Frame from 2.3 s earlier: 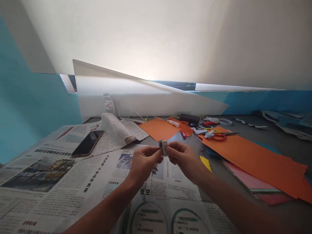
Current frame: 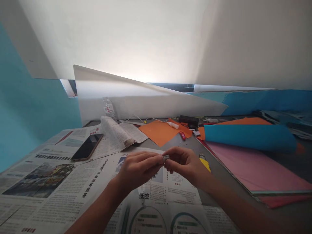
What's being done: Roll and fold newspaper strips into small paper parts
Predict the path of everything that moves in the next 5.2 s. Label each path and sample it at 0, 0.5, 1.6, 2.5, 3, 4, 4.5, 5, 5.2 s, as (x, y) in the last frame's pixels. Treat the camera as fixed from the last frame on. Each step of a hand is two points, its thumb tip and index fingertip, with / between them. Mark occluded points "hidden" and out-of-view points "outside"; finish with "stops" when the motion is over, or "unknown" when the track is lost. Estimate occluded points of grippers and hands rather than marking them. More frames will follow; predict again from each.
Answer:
small folded newspaper piece: (166, 158) (164, 158) (163, 156) (196, 133) stops
yellow utility knife: (205, 164) (205, 164) (205, 164) (205, 164) (205, 164) (205, 164) (205, 164) (205, 164) (209, 176)
large printed newspaper sheet: (102, 192) (102, 192) (102, 192) (102, 192) (102, 206) (120, 202) (136, 200) (147, 199) (147, 199)
clear plastic triangle ruler: (142, 185) (142, 185) (142, 185) (140, 183) (140, 190) (118, 171) (112, 174) (140, 179) (145, 176)
left hand: (160, 164)/(170, 161) (162, 164)/(165, 161) (159, 158)/(161, 154) (145, 171)/(144, 160) (137, 195)/(137, 173) (119, 157)/(120, 158) (115, 159)/(117, 160) (139, 165)/(143, 165) (143, 157)/(147, 156)
right hand: (163, 161)/(162, 159) (165, 161)/(162, 157) (164, 161)/(165, 157) (191, 135)/(195, 130) outside/(208, 204) (250, 214)/(240, 199) unknown

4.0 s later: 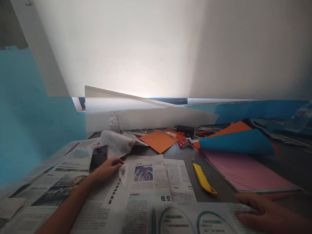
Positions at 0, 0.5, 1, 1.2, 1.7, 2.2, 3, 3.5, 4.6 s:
yellow utility knife: (202, 178) (202, 178) (202, 178) (199, 175) (191, 148) (184, 140) (179, 147) (176, 154) (177, 158)
large printed newspaper sheet: (127, 198) (139, 200) (149, 201) stops
clear plastic triangle ruler: (123, 175) (119, 178) (143, 181) (147, 180) (153, 175) (155, 169) (157, 170) stops
left hand: (124, 164)/(124, 165) (121, 165)/(121, 167) (142, 170)/(145, 170) (144, 163)/(148, 163) (160, 180)/(157, 163) (161, 179)/(154, 160) unknown

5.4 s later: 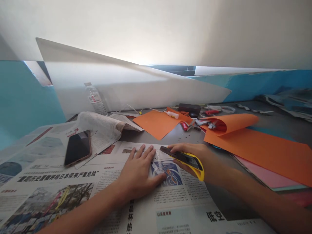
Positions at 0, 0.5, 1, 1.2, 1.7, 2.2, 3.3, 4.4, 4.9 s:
yellow utility knife: (186, 160) (185, 160) (185, 160) (185, 161) (208, 133) (195, 145) (185, 160) (176, 174) (176, 174)
right hand: (176, 162)/(170, 155) (175, 163)/(168, 156) (174, 164)/(168, 157) (174, 165)/(168, 157) (189, 134)/(190, 127) (183, 147)/(179, 139) (174, 163)/(170, 156) (172, 172)/(164, 168) (172, 173)/(164, 168)

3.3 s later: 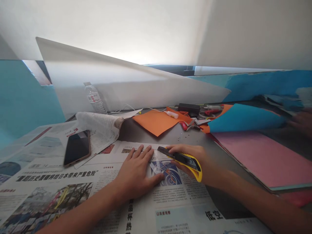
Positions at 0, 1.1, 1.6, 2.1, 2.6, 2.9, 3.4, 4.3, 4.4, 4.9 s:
yellow utility knife: (184, 160) (175, 174) (175, 174) (176, 178) (187, 198) (194, 215) (197, 229) outside outside outside
clear plastic triangle ruler: (156, 166) (156, 166) (156, 166) (156, 166) (156, 166) (156, 166) (156, 166) (156, 181) (161, 197) (163, 202)
right hand: (173, 163)/(170, 156) (171, 172)/(163, 168) (171, 172)/(163, 168) (172, 174)/(164, 171) (178, 191)/(169, 187) (183, 210)/(174, 204) outside/(181, 229) outside/(177, 224) outside/(177, 224) outside/(177, 224)

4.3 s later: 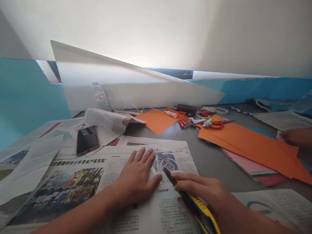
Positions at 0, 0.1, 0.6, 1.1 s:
clear plastic triangle ruler: (157, 169) (161, 181) (162, 184) (164, 188)
left hand: (163, 174)/(156, 152) (167, 188)/(159, 160) unknown

